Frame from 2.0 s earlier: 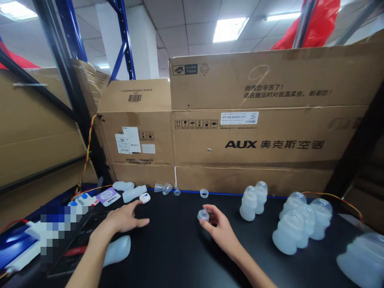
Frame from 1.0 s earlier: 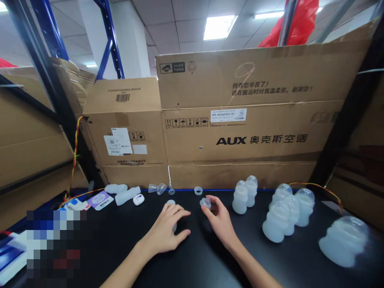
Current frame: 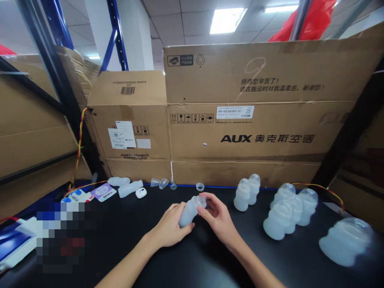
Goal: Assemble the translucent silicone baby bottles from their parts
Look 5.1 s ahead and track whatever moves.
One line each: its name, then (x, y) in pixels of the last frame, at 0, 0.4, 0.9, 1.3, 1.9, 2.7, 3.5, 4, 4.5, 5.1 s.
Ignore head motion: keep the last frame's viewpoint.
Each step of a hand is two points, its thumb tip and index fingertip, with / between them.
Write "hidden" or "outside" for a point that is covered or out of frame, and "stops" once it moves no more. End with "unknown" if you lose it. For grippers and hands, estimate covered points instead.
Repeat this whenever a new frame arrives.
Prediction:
translucent baby bottle body: (188, 213) (188, 217) (182, 247) (180, 245) (186, 225) (188, 225) (187, 223) (183, 220) (186, 221) (184, 208)
bottle collar with fitted nipple: (201, 202) (195, 211) (191, 221) (184, 220) (185, 212) (191, 214) (194, 215) (190, 212) (196, 219) (184, 197)
left hand: (192, 226)/(189, 217) (189, 230)/(194, 218) (183, 253)/(190, 266) (173, 243)/(185, 267) (194, 245)/(190, 237) (197, 239)/(196, 235) (192, 236)/(192, 232) (191, 236)/(191, 230) (181, 222)/(187, 220) (194, 217)/(189, 206)
right hand: (198, 208)/(199, 198) (196, 219)/(191, 206) (202, 233)/(194, 217) (200, 230)/(192, 212) (197, 222)/(196, 201) (193, 224)/(191, 206) (191, 227)/(191, 207) (190, 229)/(196, 210) (193, 209)/(202, 228) (202, 194)/(199, 186)

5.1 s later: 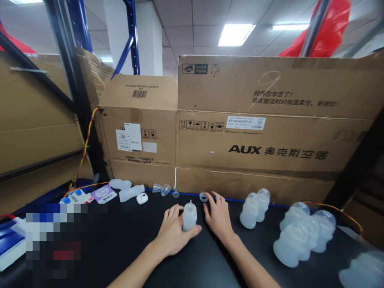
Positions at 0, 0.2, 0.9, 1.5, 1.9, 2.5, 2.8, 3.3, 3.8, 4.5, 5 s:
translucent screw collar ring: (203, 197) (205, 204) (208, 204) (212, 217) (213, 223) (211, 223) (215, 222) (217, 230) (218, 220) (215, 216) (217, 223)
clear silicone nipple: (176, 193) (175, 193) (172, 195) (194, 204) (202, 220) (211, 223) (215, 223) (221, 231) (222, 221) (217, 216) (217, 221)
translucent baby bottle body: (131, 193) (131, 193) (131, 193) (131, 193) (131, 193) (131, 193) (131, 193) (131, 193) (131, 193) (139, 189) (141, 190)
left hand: (198, 229)/(193, 216) (176, 195)/(179, 194) (176, 192)/(172, 194) (186, 212)/(197, 206) (195, 226)/(208, 213) (196, 230)/(201, 212) (198, 239)/(214, 225) (197, 246)/(222, 229) (187, 219)/(200, 212) (146, 191)/(147, 183) (144, 193)/(144, 185)
right hand: (206, 204)/(204, 196) (204, 207)/(203, 208) (206, 210)/(204, 201) (205, 226)/(211, 202) (206, 233)/(211, 216) (206, 232)/(210, 215) (218, 229)/(211, 212) (216, 246)/(210, 222) (216, 225)/(212, 211) (210, 222)/(210, 209) (220, 230)/(214, 214)

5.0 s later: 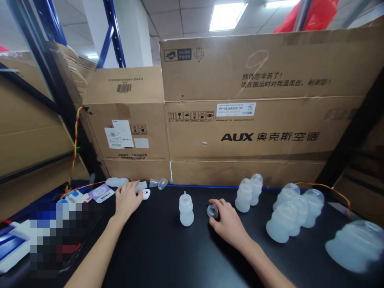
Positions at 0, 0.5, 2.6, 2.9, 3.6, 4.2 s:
translucent baby bottle body: (187, 213) (187, 213) hidden (214, 198) (208, 188) (208, 188)
translucent screw collar ring: (212, 211) (220, 207) hidden (205, 215) (201, 207) (203, 219)
clear silicone nipple: (212, 210) (220, 206) hidden (205, 213) (205, 207) (210, 215)
clear dome bottle cap: (163, 184) (168, 180) (199, 198) (216, 188) (210, 178) (210, 178)
translucent baby bottle body: (137, 187) (136, 187) (136, 187) (136, 187) (173, 206) (184, 221)
left hand: (139, 189)/(140, 181) (167, 184)/(166, 179) (202, 210)/(203, 194) (184, 196)/(186, 184) (170, 214)/(174, 195) (184, 218)/(190, 207)
right hand: (215, 217)/(209, 203) (221, 211)/(220, 196) unknown

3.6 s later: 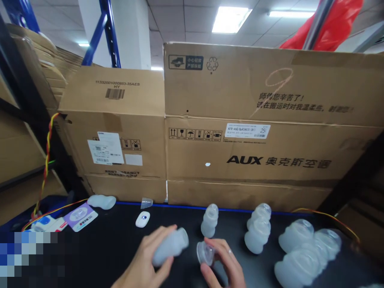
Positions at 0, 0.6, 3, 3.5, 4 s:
translucent screw collar ring: (205, 253) (208, 272) hidden hidden hidden
clear silicone nipple: (209, 252) (217, 267) hidden hidden hidden
clear dome bottle cap: (146, 203) (146, 203) hidden hidden (191, 257)
translucent baby bottle body: (170, 246) (185, 279) hidden hidden (190, 279)
left hand: (165, 256)/(171, 229) (186, 277)/(191, 248) unknown
right hand: (201, 269)/(201, 246) outside/(208, 280) unknown

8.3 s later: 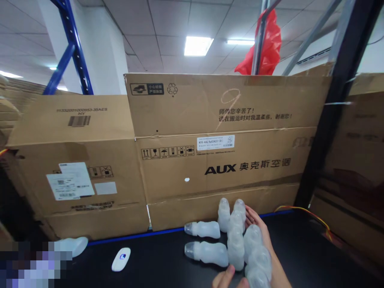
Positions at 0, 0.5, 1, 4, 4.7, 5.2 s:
right hand: (248, 212)/(245, 208) (248, 212)/(246, 208) (251, 207)/(247, 206) outside/(188, 261) (201, 282)/(194, 271) (192, 270)/(198, 277)

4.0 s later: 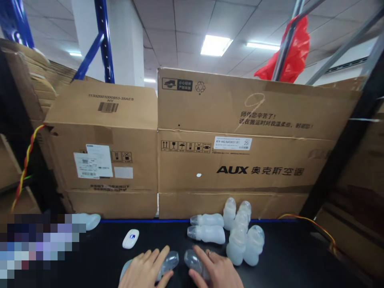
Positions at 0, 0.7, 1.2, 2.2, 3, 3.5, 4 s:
left hand: (162, 270)/(168, 250) (158, 267)/(163, 259) (164, 259)/(162, 263) (167, 267)/(162, 264) (153, 269)/(162, 249) (150, 253)/(155, 245) (157, 254)/(156, 232)
right hand: (191, 273)/(193, 249) (206, 269)/(199, 259) (198, 257)/(202, 265) (203, 257)/(207, 263) (206, 263)/(205, 249) (196, 276)/(200, 265) (200, 269)/(201, 238)

